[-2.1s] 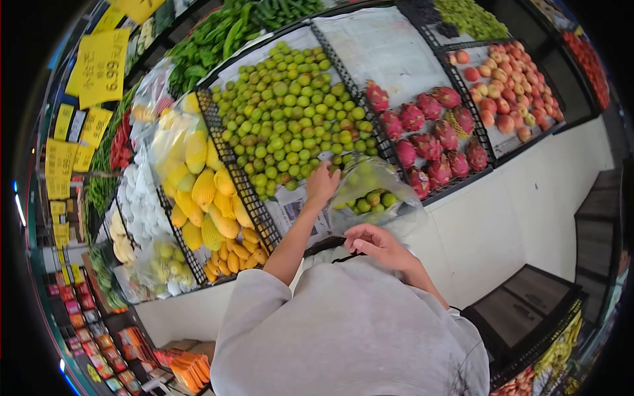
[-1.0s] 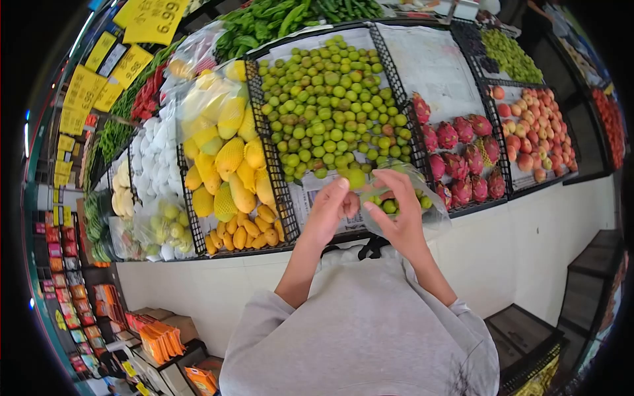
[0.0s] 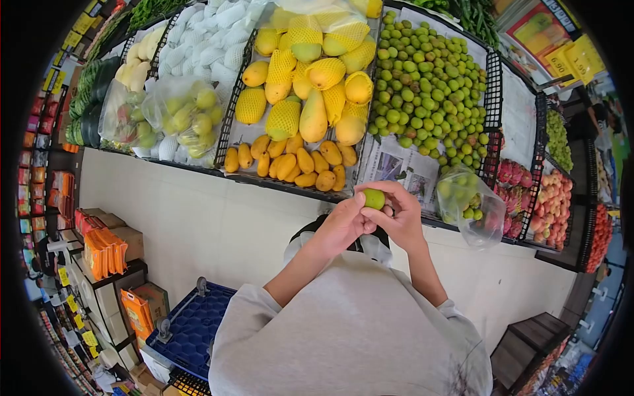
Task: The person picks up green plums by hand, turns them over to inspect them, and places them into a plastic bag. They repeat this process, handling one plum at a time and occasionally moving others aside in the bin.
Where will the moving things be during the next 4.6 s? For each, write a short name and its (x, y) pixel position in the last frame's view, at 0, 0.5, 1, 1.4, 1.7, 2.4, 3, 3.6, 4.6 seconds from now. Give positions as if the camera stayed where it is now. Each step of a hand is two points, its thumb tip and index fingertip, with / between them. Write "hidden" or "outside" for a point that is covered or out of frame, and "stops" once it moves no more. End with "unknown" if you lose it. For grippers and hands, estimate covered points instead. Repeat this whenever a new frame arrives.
green plum: (373, 199) (375, 206) (411, 168) hidden hidden hidden hidden hidden hidden
green plum: hidden hidden hidden hidden hidden (458, 159) (476, 177) (442, 154) hidden
left hand: (355, 190)/(384, 200) (367, 190)/(385, 200) (422, 153)/(411, 166) (463, 96)/(466, 107) (433, 180)/(429, 180) (456, 163)/(458, 152) (471, 187)/(480, 168) (437, 143)/(443, 153) (457, 185)/(460, 165)
right hand: (364, 211)/(367, 187) (367, 215)/(373, 194) (437, 250)/(445, 243) (435, 248)/(442, 240) (447, 236)/(454, 228) (487, 232)/(490, 222) (474, 186)/(475, 174) (478, 207)/(479, 202) (472, 208)/(476, 200)

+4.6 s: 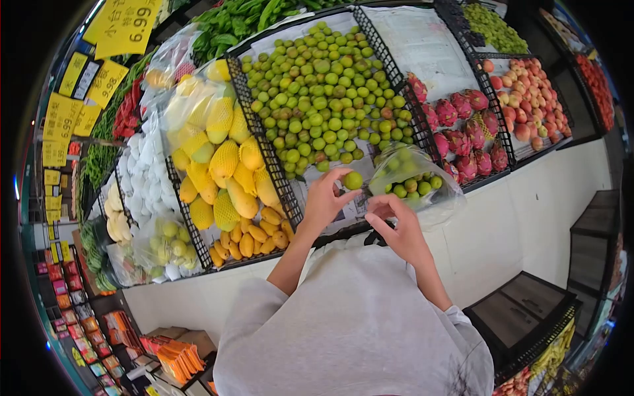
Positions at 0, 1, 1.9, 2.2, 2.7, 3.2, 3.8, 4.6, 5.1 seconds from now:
green plum: (353, 180) (241, 260) (294, 233) (364, 213) (424, 188) hidden hidden hidden hidden
left hand: (359, 194)/(350, 172) (233, 262)/(237, 256) (294, 231)/(303, 224) (351, 212)/(369, 207) (400, 203)/(401, 211) (351, 191)/(352, 192) (354, 168)/(349, 153) (351, 149)/(352, 145) (348, 152)/(352, 147)
right hand: (369, 218)/(373, 204) (244, 270)/(232, 255) (291, 245)/(285, 225) (365, 226)/(358, 202) (433, 180)/(413, 185) (411, 182)/(398, 184) (435, 184)/(420, 187) (437, 199)/(427, 202) (395, 219)/(392, 220)

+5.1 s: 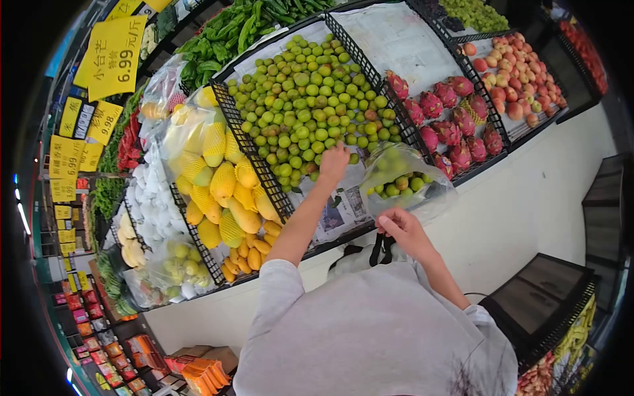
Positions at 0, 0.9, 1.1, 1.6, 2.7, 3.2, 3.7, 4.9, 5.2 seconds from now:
green plum: hidden (303, 240) (265, 251) (241, 277) (279, 279) (323, 254) hidden hidden hidden
left hand: (338, 159)/(340, 154) (309, 253)/(299, 235) (272, 261)/(258, 245) (248, 280)/(231, 276) (276, 274)/(289, 276) (272, 265)/(285, 269) (255, 251)/(267, 253) (315, 211)/(322, 211) (304, 184)/(290, 175)
right hand: (382, 220)/(380, 220) (308, 249)/(310, 234) (270, 259)/(267, 242) (241, 286)/(237, 269) (278, 290)/(270, 275) (322, 242)/(318, 253) (436, 325)/(417, 321) (430, 179)/(419, 178) (427, 183)/(419, 182)

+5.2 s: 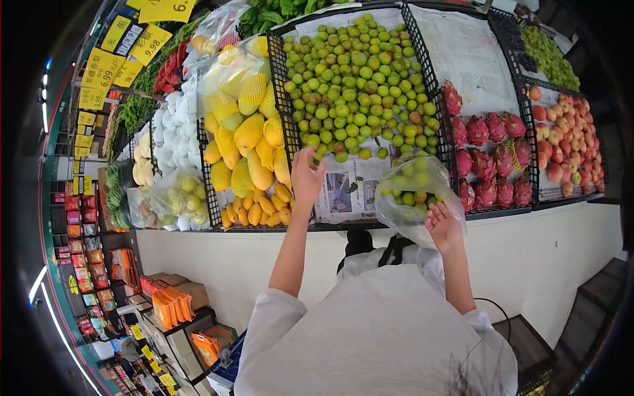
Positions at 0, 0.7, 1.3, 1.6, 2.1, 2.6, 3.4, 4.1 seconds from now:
green plum: (319, 153) (311, 146) (231, 207) (220, 214) (232, 207) (224, 211) (214, 214) (250, 222)
left hand: (325, 162)/(316, 148) (316, 157)/(309, 140) (235, 216)/(226, 199) (216, 219)/(216, 203) (222, 210)/(233, 197) (226, 225)/(213, 208) (211, 225)/(214, 206) (244, 221)/(258, 216)
right hand: (444, 206)/(437, 202) (393, 225)/(385, 233) (234, 218)/(236, 197) (226, 225)/(221, 203) (233, 214)/(235, 197) (228, 211)/(232, 202) (222, 226)/(211, 205) (249, 233)/(244, 214)

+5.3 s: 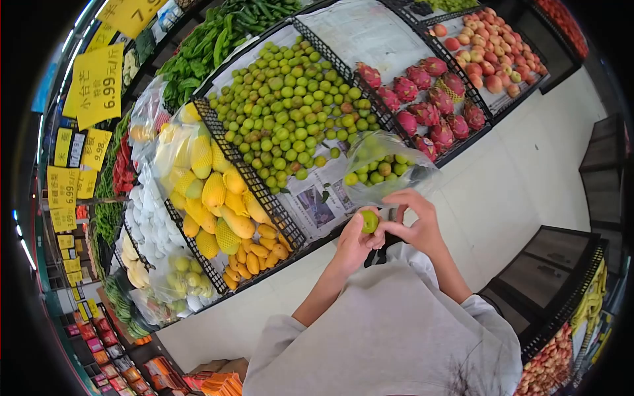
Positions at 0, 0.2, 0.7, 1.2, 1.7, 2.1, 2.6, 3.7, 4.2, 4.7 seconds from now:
green plum: (369, 221) (388, 198) (402, 171) hidden hidden hidden hidden hidden hidden hidden
reddish-green plum: hidden (348, 121) (348, 121) (348, 121) (348, 121) (348, 121) (348, 121) (318, 140) (277, 202) (279, 200)
left hand: (355, 212)/(378, 216) (376, 188)/(395, 193) (399, 160)/(406, 169) (405, 152)/(394, 144) (374, 194)/(371, 187) (403, 190)/(403, 178) (349, 144)/(345, 133) (325, 153)/(326, 128) (289, 211)/(270, 190) (289, 207)/(275, 188)
right hand: (383, 224)/(389, 203) (418, 186)/(431, 167) (422, 134)/(426, 135) (420, 111)/(424, 111) (425, 109)/(431, 110) (430, 110)/(437, 100) (438, 169)/(441, 165) (358, 215)/(362, 212) (275, 220)/(282, 196) (265, 211)/(269, 191)

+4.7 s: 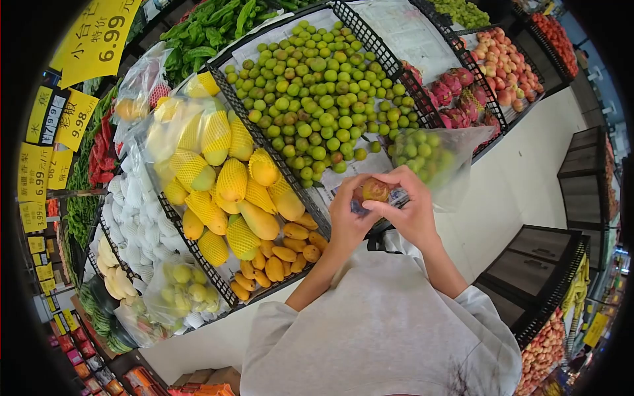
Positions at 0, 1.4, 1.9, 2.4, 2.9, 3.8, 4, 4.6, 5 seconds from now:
reddish-green plum: (374, 191) (380, 214) (412, 229) (445, 222) (473, 181) hidden hidden hidden hidden
left hand: (381, 200)/(369, 176) (386, 225)/(379, 204) (414, 238)/(422, 220) (456, 230)/(469, 209) (484, 188)/(485, 173) (482, 160)/(474, 140) (497, 160)/(494, 148) (403, 126)/(398, 109) (403, 117)/(398, 104)
right hand: (369, 204)/(378, 179) (391, 232)/(392, 210) (405, 236)/(415, 230) (455, 229)/(456, 220) (472, 173)/(477, 176) (494, 165)/(495, 171) (496, 161)/(496, 165) (496, 212)/(499, 212) (482, 246)/(483, 246)

